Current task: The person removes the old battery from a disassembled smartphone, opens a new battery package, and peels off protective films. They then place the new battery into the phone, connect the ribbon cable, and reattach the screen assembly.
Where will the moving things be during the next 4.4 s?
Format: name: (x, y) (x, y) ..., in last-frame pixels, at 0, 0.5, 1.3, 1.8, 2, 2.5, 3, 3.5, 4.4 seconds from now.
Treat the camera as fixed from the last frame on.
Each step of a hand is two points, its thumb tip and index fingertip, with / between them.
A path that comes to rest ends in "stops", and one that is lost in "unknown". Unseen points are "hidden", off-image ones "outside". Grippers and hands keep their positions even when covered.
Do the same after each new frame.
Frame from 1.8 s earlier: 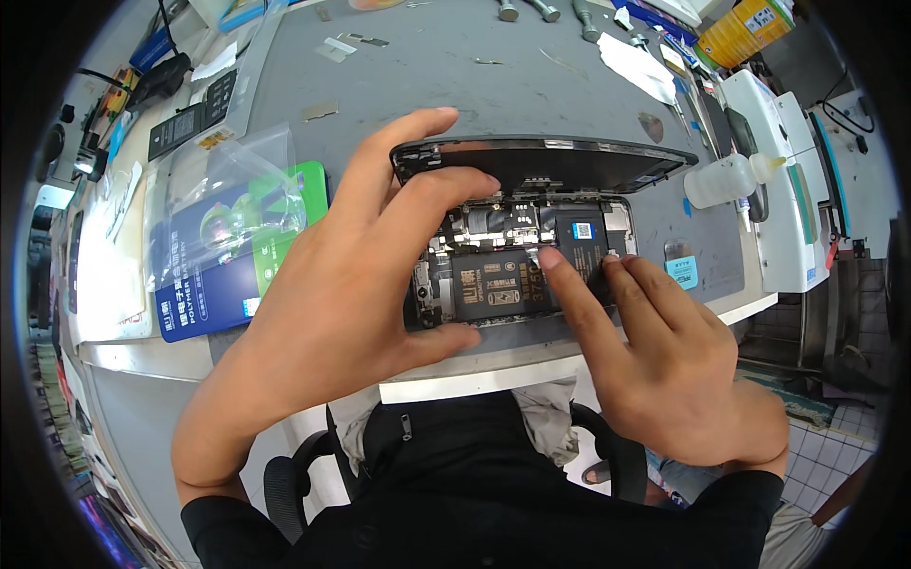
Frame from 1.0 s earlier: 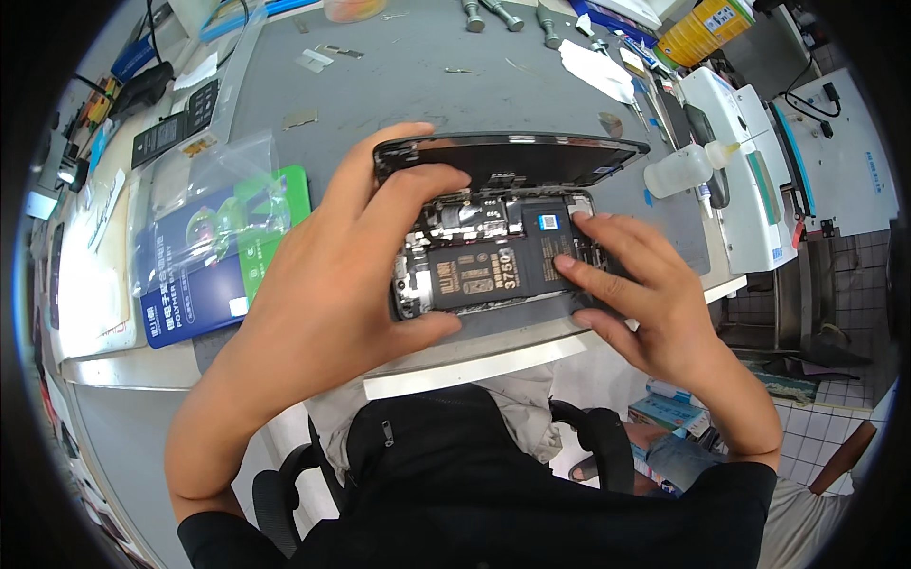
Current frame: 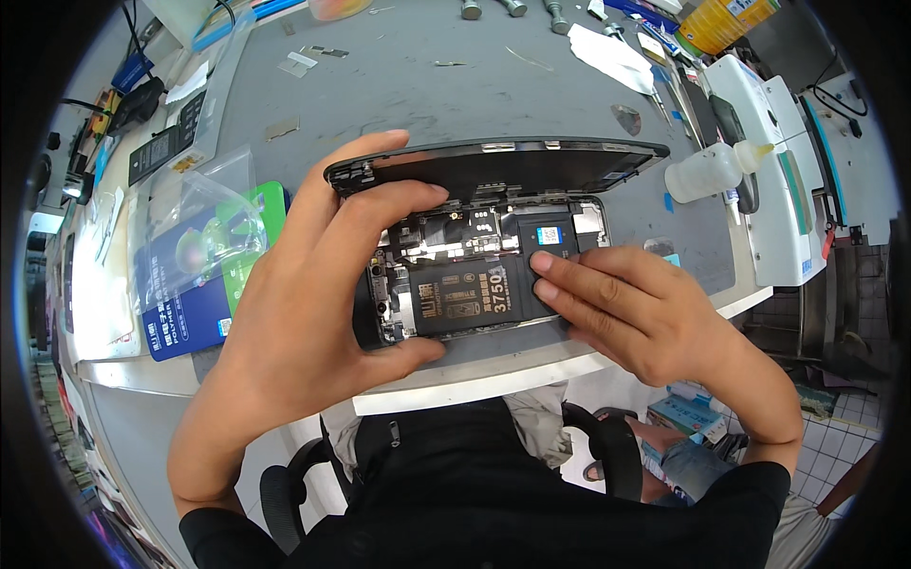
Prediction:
black smartphone: (484, 260) (486, 254) (484, 250) (482, 248) (481, 249) (481, 250) (493, 276) (525, 264) (532, 265)
left hand: (411, 338)/(429, 197) (422, 348)/(438, 199) (420, 350)/(444, 203) (418, 349)/(443, 203) (416, 350)/(443, 204) (416, 342)/(439, 203) (405, 360)/(439, 280) (453, 334)/(480, 199) (436, 325)/(460, 176)
right hand: (576, 323)/(546, 277) (529, 336)/(509, 279) (547, 338)/(515, 284) (552, 338)/(514, 284) (555, 339)/(513, 284) (556, 318)/(525, 274) (615, 222)/(596, 183) (570, 309)/(567, 264) (573, 288)/(589, 216)

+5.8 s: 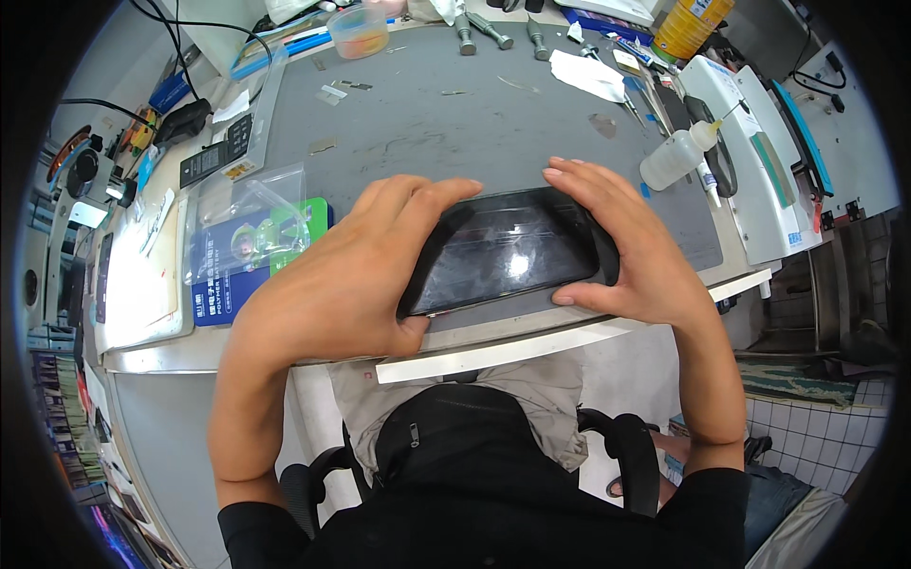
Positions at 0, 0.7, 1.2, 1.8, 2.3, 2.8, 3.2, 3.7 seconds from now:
left hand: (409, 316)/(470, 184) (415, 309)/(478, 193) (404, 318)/(474, 193) (404, 314)/(476, 190) (411, 313)/(481, 188) (411, 317)/(480, 186) (412, 315)/(481, 185) (425, 311)/(490, 188)

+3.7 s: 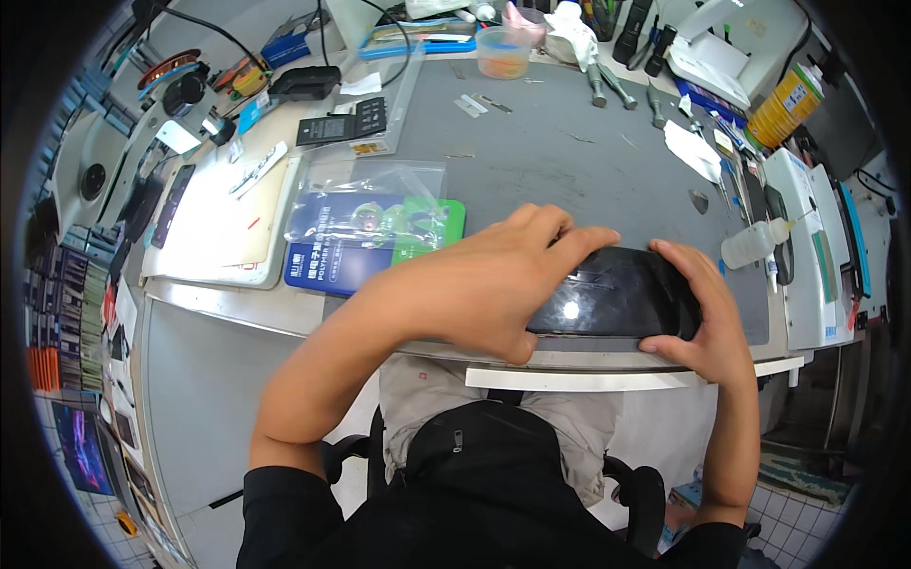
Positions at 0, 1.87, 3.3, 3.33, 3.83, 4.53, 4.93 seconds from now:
black smartphone: (609, 293) (613, 293) (613, 293) (613, 293) (611, 292) (591, 291) (592, 307)
left hand: (522, 329)/(608, 236) (519, 333)/(609, 237) (528, 325)/(605, 235) (528, 325)/(605, 236) (522, 327)/(601, 234) (515, 311)/(557, 193) (576, 429)/(594, 355)

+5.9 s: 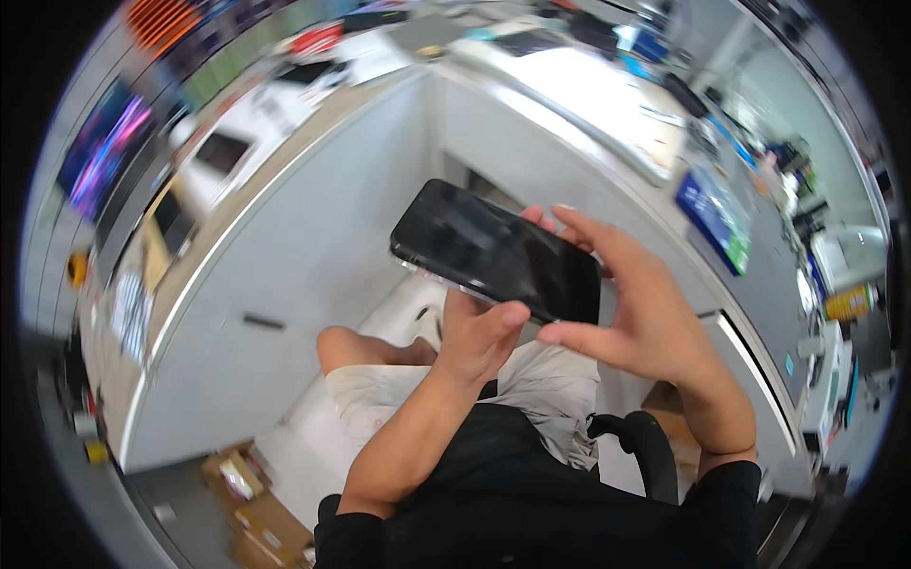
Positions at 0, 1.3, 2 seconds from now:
black smartphone: (497, 257) (202, 529) (188, 545)
left hand: (524, 308)/(516, 212) outside/(168, 461) outside/(153, 463)
right hand: (544, 344)/(556, 207) (233, 563)/(166, 438) outside/(132, 440)

